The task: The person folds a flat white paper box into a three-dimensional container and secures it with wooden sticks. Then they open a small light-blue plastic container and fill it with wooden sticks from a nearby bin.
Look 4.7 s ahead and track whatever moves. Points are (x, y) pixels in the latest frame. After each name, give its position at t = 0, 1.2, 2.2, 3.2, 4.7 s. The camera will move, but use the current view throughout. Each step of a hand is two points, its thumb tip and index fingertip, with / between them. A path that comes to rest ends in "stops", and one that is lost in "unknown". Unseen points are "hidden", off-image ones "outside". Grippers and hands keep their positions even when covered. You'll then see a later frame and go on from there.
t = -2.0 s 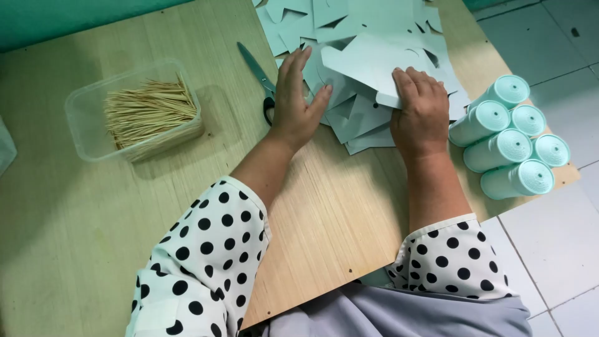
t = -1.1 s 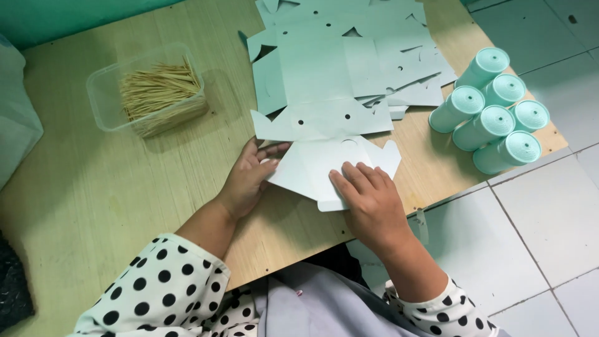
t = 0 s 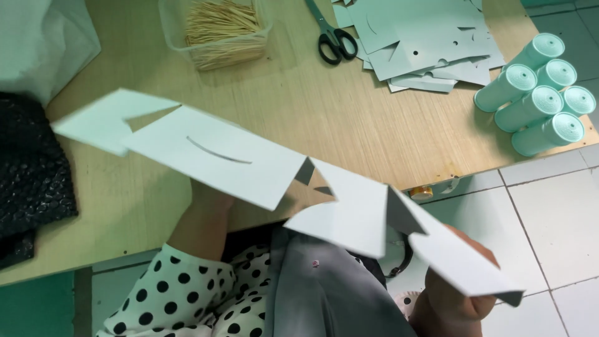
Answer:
white paper box: (281, 183) (231, 186) (236, 208) (273, 180) (228, 165)
left hand: (228, 132)/(203, 110) (125, 216)/(115, 192) (182, 167)/(180, 142) (223, 90)/(213, 79) (185, 237)/(194, 211)
right hand: (470, 276)/(461, 265) (411, 225)/(416, 183) (290, 280)/(280, 282) (321, 262)/(317, 253) (222, 235)/(209, 219)

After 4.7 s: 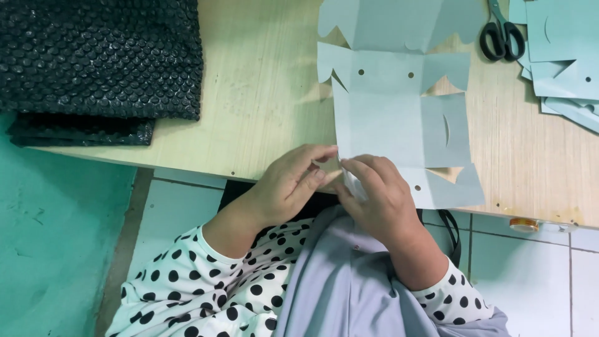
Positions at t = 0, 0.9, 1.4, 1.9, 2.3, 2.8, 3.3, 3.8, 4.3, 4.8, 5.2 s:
white paper box: (393, 112) (410, 102) (412, 100) (414, 104) (412, 105) (413, 103) (421, 111) (427, 111) (431, 111) (418, 108) (416, 109)
left hand: (322, 170)/(336, 147) (395, 131)/(392, 128) (397, 124)/(390, 131) (391, 118)/(389, 128) (390, 109)/(388, 121) (305, 92)/(304, 106) (382, 110)/(372, 121) (387, 114)/(384, 116) (388, 115)/(403, 113) (388, 115)/(393, 116) (392, 126)/(388, 129)
right hand: (340, 182)/(344, 162) (414, 164)/(415, 165) (414, 142)/(424, 145) (406, 150)/(408, 154) (413, 147)/(406, 146) (412, 152)/(408, 149) (414, 149)/(407, 144) (411, 153)/(402, 149) (407, 153)/(403, 148) (403, 157)/(399, 152) (407, 158)/(399, 154)

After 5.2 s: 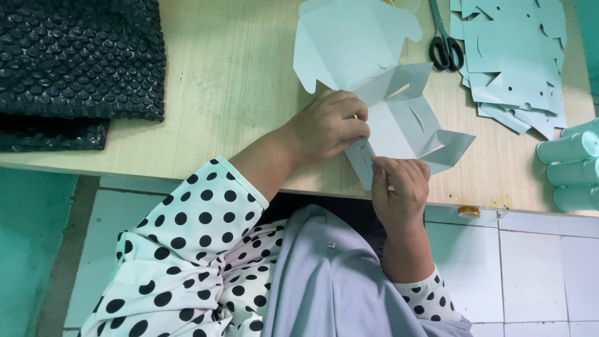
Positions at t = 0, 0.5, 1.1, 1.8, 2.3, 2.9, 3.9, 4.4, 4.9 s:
white paper box: (388, 117) (390, 117) (392, 122) (358, 140) (340, 144) (313, 137) (314, 120) (316, 120) (319, 110)
left hand: (368, 132)/(365, 136) (370, 134)/(365, 137) (362, 154)/(366, 147) (329, 169)/(340, 161) (339, 203)/(336, 211) (294, 204)/(296, 211) (303, 181)/(306, 166) (319, 197)/(308, 166) (341, 160)/(338, 140)
right hand: (381, 162)/(374, 158) (382, 161)/(374, 157) (373, 164)/(373, 158) (408, 189)/(397, 173) (381, 178)/(369, 170) (353, 183)/(342, 157) (328, 166)/(329, 172) (325, 190)/(325, 190) (327, 190)/(327, 193)

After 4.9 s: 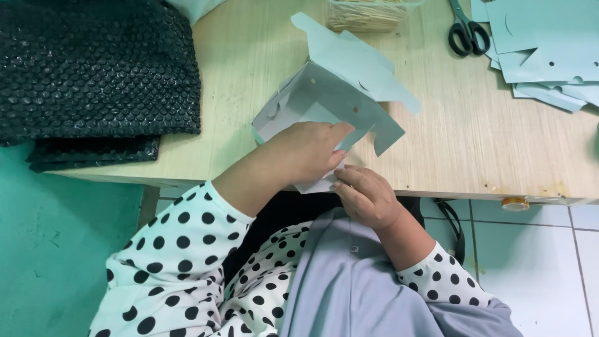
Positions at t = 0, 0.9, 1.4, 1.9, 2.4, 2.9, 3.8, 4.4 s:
white paper box: (320, 108) (318, 116) (321, 119) (321, 118) (317, 118) (323, 119) (331, 124) (331, 125)
left hand: (345, 153)/(344, 135) (340, 160)/(350, 152) (337, 159)/(340, 158) (336, 162)/(336, 165) (339, 178)/(333, 160) (332, 163)/(335, 153) (347, 167)/(350, 161) (348, 167)/(353, 161)
right hand: (336, 183)/(334, 185) (344, 182)/(342, 187) (345, 163)/(344, 168) (344, 168)/(340, 168) (409, 150)/(392, 147) (376, 151)/(374, 152) (365, 154)/(359, 160) (363, 159)/(359, 166)

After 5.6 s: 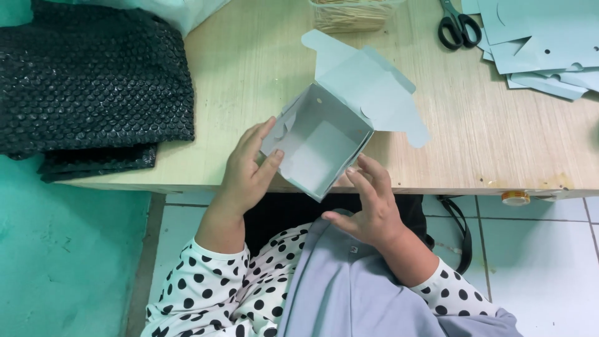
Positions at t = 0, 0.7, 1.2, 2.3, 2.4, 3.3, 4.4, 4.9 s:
white paper box: (320, 131) (307, 134) (267, 61) (244, 39) stops
left hand: (279, 150)/(274, 119) (281, 196)/(275, 173) (243, 114)/(241, 96) (234, 79)/(226, 57) (265, 97)/(264, 75) (345, 34)/outside (355, 48)/outside (381, 120)/(383, 73)
right hand: (322, 211)/(349, 169) (326, 194)/(332, 172) (290, 115)/(286, 94) (313, 78)/(307, 57) (328, 90)/(322, 75) (378, 24)/outside (395, 32)/outside (409, 89)/(418, 52)

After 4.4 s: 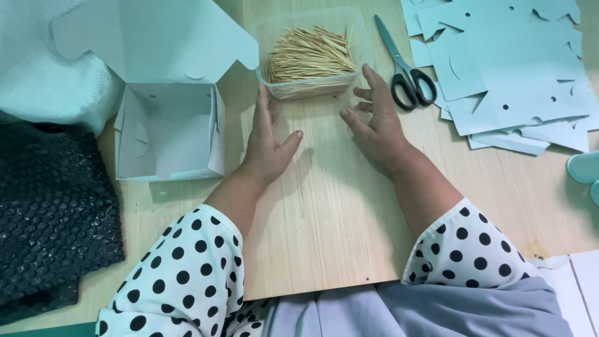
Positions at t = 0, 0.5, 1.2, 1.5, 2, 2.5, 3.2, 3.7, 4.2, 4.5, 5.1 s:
light-blue cylindrical plastic container: hidden outside outside outside outside (556, 219) (392, 205) (314, 182) (315, 180) (315, 184) (314, 186)
left hand: (301, 132)/(262, 81) (341, 207)/(336, 156) (506, 260)/(533, 230) (585, 260)/outside (581, 260)/outside (510, 256)/(520, 210) (365, 251)/(372, 200) (310, 212)/(300, 167) (327, 197)/(322, 164) (327, 201)/(323, 167) (327, 202)/(324, 170)
right hand: (344, 111)/(366, 66) (366, 178)/(369, 137) outside outside outside (537, 237)/(555, 227) (394, 235)/(404, 208) (355, 194)/(350, 178) (303, 195)/(304, 161) (305, 201)/(304, 168) (310, 198)/(307, 171)

